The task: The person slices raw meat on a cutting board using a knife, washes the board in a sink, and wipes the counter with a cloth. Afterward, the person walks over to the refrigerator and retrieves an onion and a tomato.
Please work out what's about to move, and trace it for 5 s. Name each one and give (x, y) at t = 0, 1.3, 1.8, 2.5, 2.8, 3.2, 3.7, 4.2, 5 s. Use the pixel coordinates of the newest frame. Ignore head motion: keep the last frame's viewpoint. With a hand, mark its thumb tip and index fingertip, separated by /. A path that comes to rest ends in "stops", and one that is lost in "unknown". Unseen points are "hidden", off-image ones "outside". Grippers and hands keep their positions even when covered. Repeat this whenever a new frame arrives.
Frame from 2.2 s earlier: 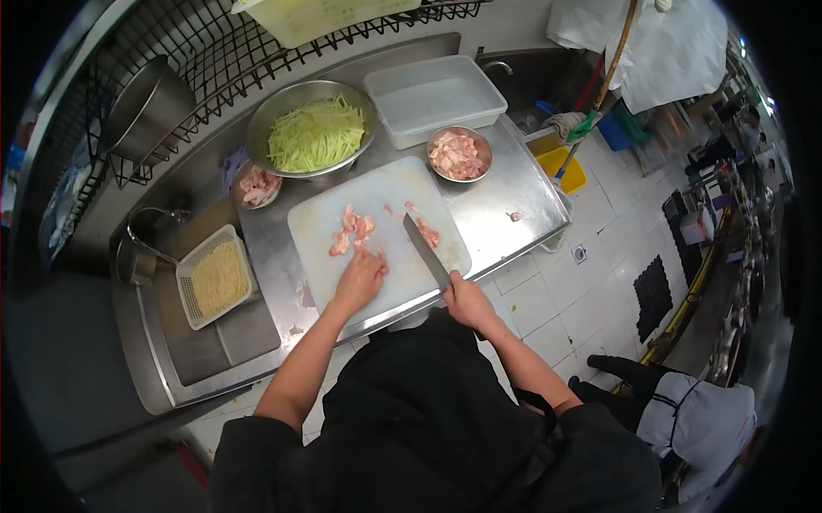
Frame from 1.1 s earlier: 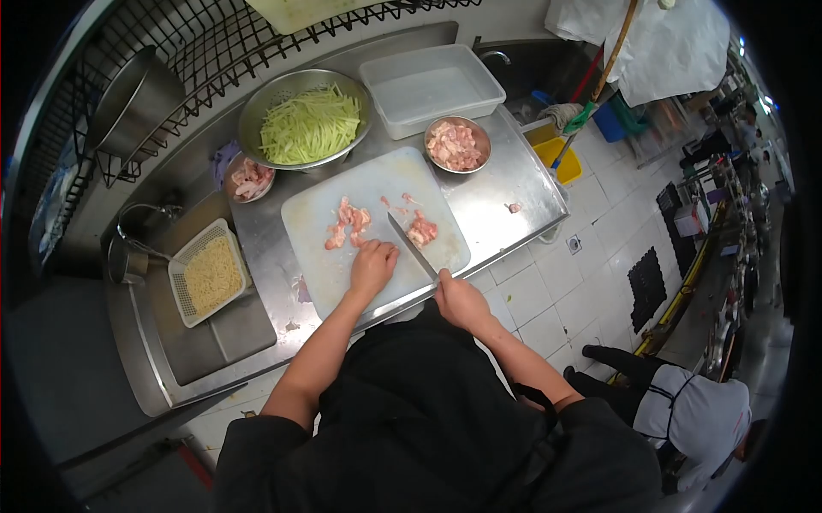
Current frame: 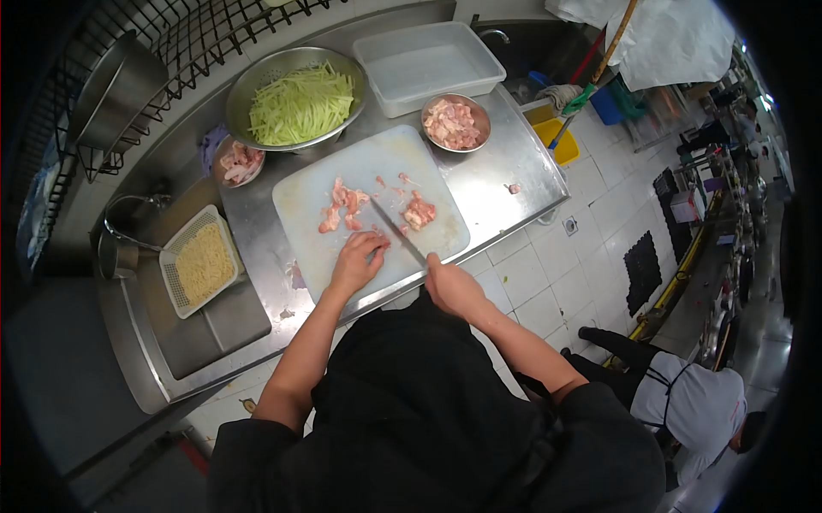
cleaver knife: (402, 235) (403, 244) (422, 227) (400, 238) (396, 243) (383, 209) (412, 220) (424, 225) (375, 237)
left hand: (381, 248)/(384, 240) (347, 212)/(357, 205) (351, 223)/(354, 219) (366, 226)/(369, 219) (374, 226)/(374, 219) (369, 231)/(372, 225) (392, 224)/(393, 214) (395, 250)/(393, 245) (367, 245)/(365, 235)
right hand: (433, 272)/(438, 265) (429, 276)/(436, 274) (439, 261)/(445, 260) (425, 282)/(433, 275) (413, 288)/(423, 282) (396, 244)/(403, 239) (427, 260)/(434, 255) (447, 266)/(454, 259) (413, 264)/(412, 255)

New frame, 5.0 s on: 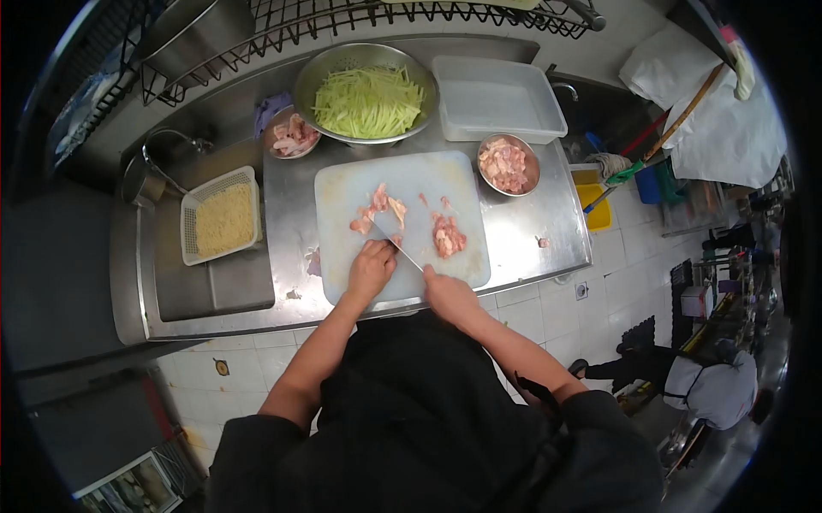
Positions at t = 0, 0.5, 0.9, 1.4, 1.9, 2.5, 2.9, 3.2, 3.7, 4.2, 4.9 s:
cleaver knife: (403, 250) (431, 253) (384, 260) (452, 252) (446, 254) (410, 218) (436, 241) (445, 247) (447, 244) (421, 255) (432, 232)
raw meat strips: (378, 209) (378, 209) (378, 209) (386, 202) (373, 209) (373, 209) (373, 209) (389, 200) (402, 235) (403, 240) (415, 236)
left hand: (392, 255)/(394, 245) (381, 267)/(380, 258) (379, 272)/(382, 265) (396, 216)/(398, 207) (417, 249)/(418, 240) (408, 243)/(410, 237) (408, 235)/(409, 229) (393, 198)/(395, 193) (402, 229)/(402, 221) (403, 242)/(406, 235) (408, 244)/(409, 235)
right hand: (431, 286)/(433, 277) (452, 293)/(458, 286) (414, 291)/(416, 281) (465, 291)/(471, 289) (458, 296)/(464, 293) (431, 256)/(433, 248) (452, 282)/(457, 276) (457, 281)/(462, 277) (460, 284)/(467, 279) (440, 300)/(446, 293) (448, 274)/(453, 264)

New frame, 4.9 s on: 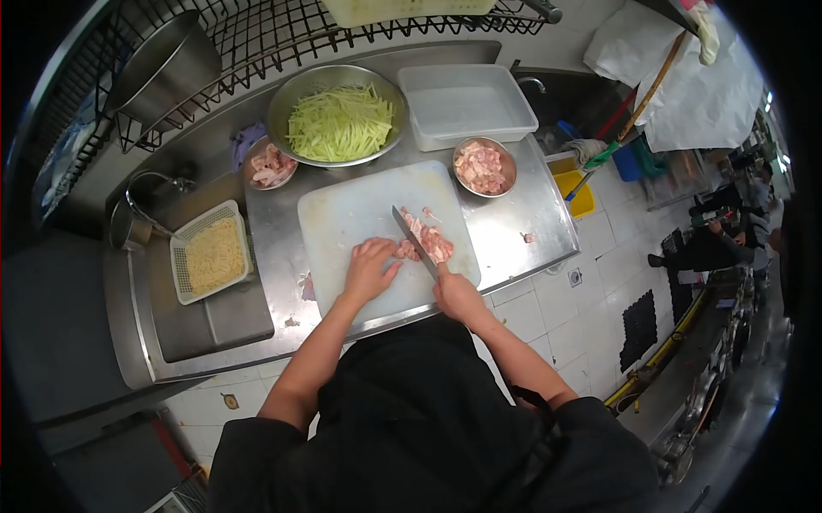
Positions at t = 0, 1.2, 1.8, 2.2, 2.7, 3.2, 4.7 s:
cleaver knife: (417, 244) (417, 260) (428, 271) (418, 272) (407, 261) (418, 256) (390, 276)
raw meat strips: (402, 250) (388, 252) (397, 255) (383, 251) (381, 251) (382, 258) (365, 262)
left hand: (396, 258)/(396, 250) (402, 264)/(403, 255) (397, 260)/(401, 253) (394, 264)/(397, 256) (390, 260)/(390, 253) (381, 259)/(377, 247) (366, 267)/(367, 260)
right hand: (439, 282)/(443, 272) (445, 303)/(444, 295) (459, 308)/(462, 301) (447, 310)/(451, 303) (432, 295)/(436, 287) (443, 293)/(448, 287) (424, 306)/(425, 297)

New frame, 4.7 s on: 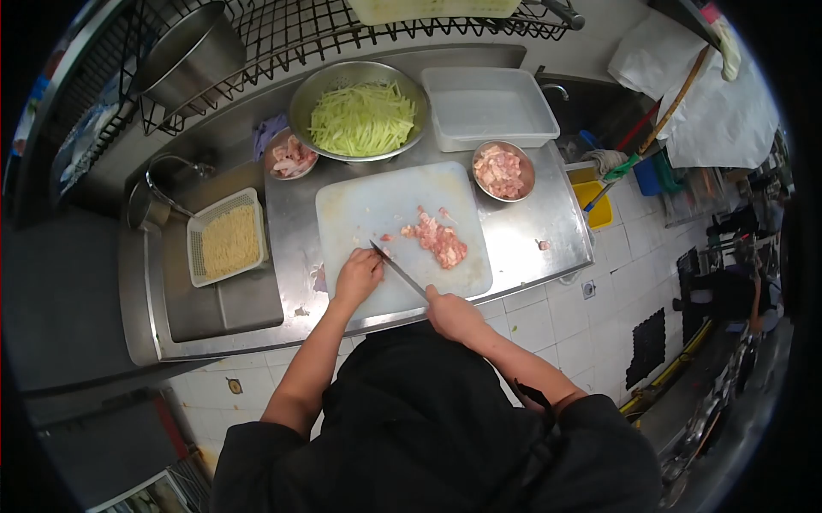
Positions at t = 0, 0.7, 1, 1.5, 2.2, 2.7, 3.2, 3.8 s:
cleaver knife: (402, 273) (429, 251) (390, 293) (425, 261) (523, 278) (518, 264) (635, 267) (541, 237)
raw meat strips: (379, 258) (377, 277) hidden hidden hidden hidden hidden hidden
pile of diced raw meat: (438, 240) (438, 240) (438, 240) (438, 240) (451, 246) (437, 226) (500, 165) (499, 171)
left hand: (379, 263)/(380, 256) (371, 285)/(370, 278) (370, 285)/(370, 280) (356, 261)/(357, 253) (457, 242)/(450, 221) (451, 216)/(444, 208) (502, 137)/(498, 137) (434, 233)/(432, 228)
right hand: (434, 305)/(435, 296) (452, 296)/(458, 289) (431, 321)/(435, 312) (441, 294)/(446, 286) (499, 307)/(493, 308) (472, 286)/(471, 288) (568, 297)/(563, 300) (503, 267)/(503, 275)

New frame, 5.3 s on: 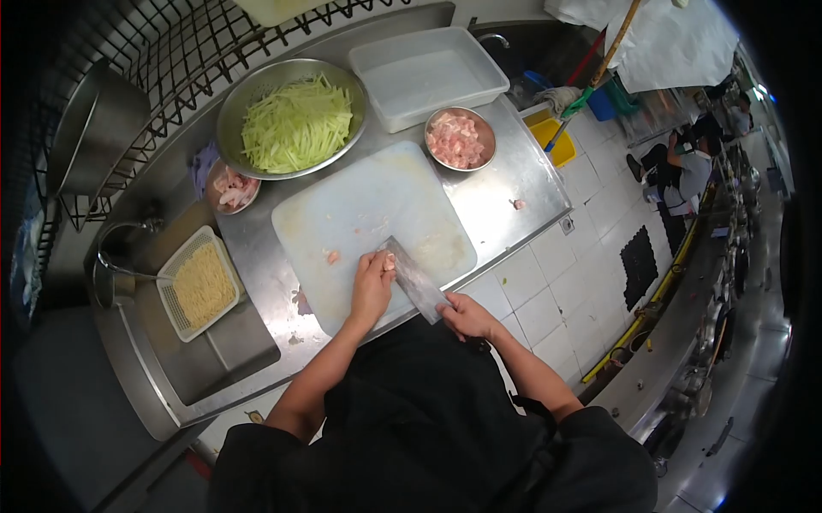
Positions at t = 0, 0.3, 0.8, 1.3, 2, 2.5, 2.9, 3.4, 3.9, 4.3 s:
cleaver knife: (416, 282) (461, 230) (534, 173) (513, 159) stops
small meat scrap: (518, 204) (518, 204) (518, 204) (504, 181) (539, 170) hidden hidden hidden hidden hidden
left hand: (389, 267)/(385, 247) (437, 187)/(436, 177) (482, 150)/(478, 147) (370, 234)/(362, 226) (356, 241)/(349, 239) (376, 243)/(372, 238) (560, 139)/(559, 135) (561, 131)/(562, 132) (479, 64)/(472, 66) (463, 74)/(462, 73)
right hand: (439, 303)/(436, 308) (479, 259)/(476, 265) (553, 205)/(555, 188) (511, 187)/(503, 182) (537, 172)/(534, 168) (506, 191)/(498, 186) (510, 198)/(506, 198) (587, 158)/(587, 159) (570, 168)/(568, 170) (562, 155)/(561, 157)

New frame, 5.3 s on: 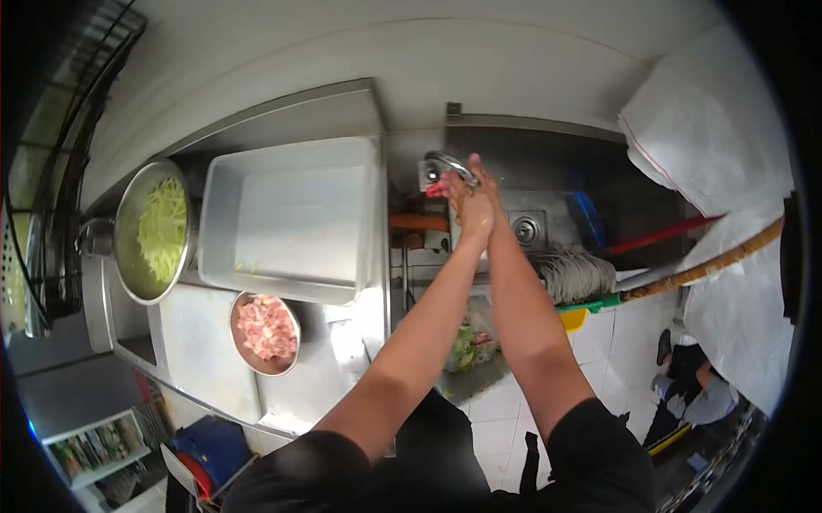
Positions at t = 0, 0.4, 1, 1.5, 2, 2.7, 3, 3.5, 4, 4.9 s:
small steel bowl of chopped meat: (265, 332) (265, 332) (265, 331) (296, 371) (186, 323) (154, 262) stops
white cutting board: (205, 344) (205, 344) (205, 344) (205, 344) (205, 344) (205, 344) (228, 337) (205, 343) (256, 345) (223, 343)
pile of diced raw meat: (266, 327) (266, 327) (267, 328) (297, 368) (188, 322) (154, 262) stops
left hand: (481, 175)/(453, 168) (444, 196)/(433, 184) (271, 356)/(268, 356) (250, 419)/(254, 411) (180, 417)/(183, 416) (157, 365)/(159, 364) (140, 322)/(143, 321) (155, 293)/(157, 292) (130, 234)/(134, 235) (170, 326)/(182, 327)
right hand: (467, 166)/(455, 172) (444, 184)/(433, 188) (439, 347)/(444, 354) (310, 392)/(323, 385) (184, 354)/(200, 339) (178, 335)/(186, 327) (230, 334)/(243, 323) (190, 361)/(195, 358) (249, 373)/(261, 376) (237, 367)/(267, 371)

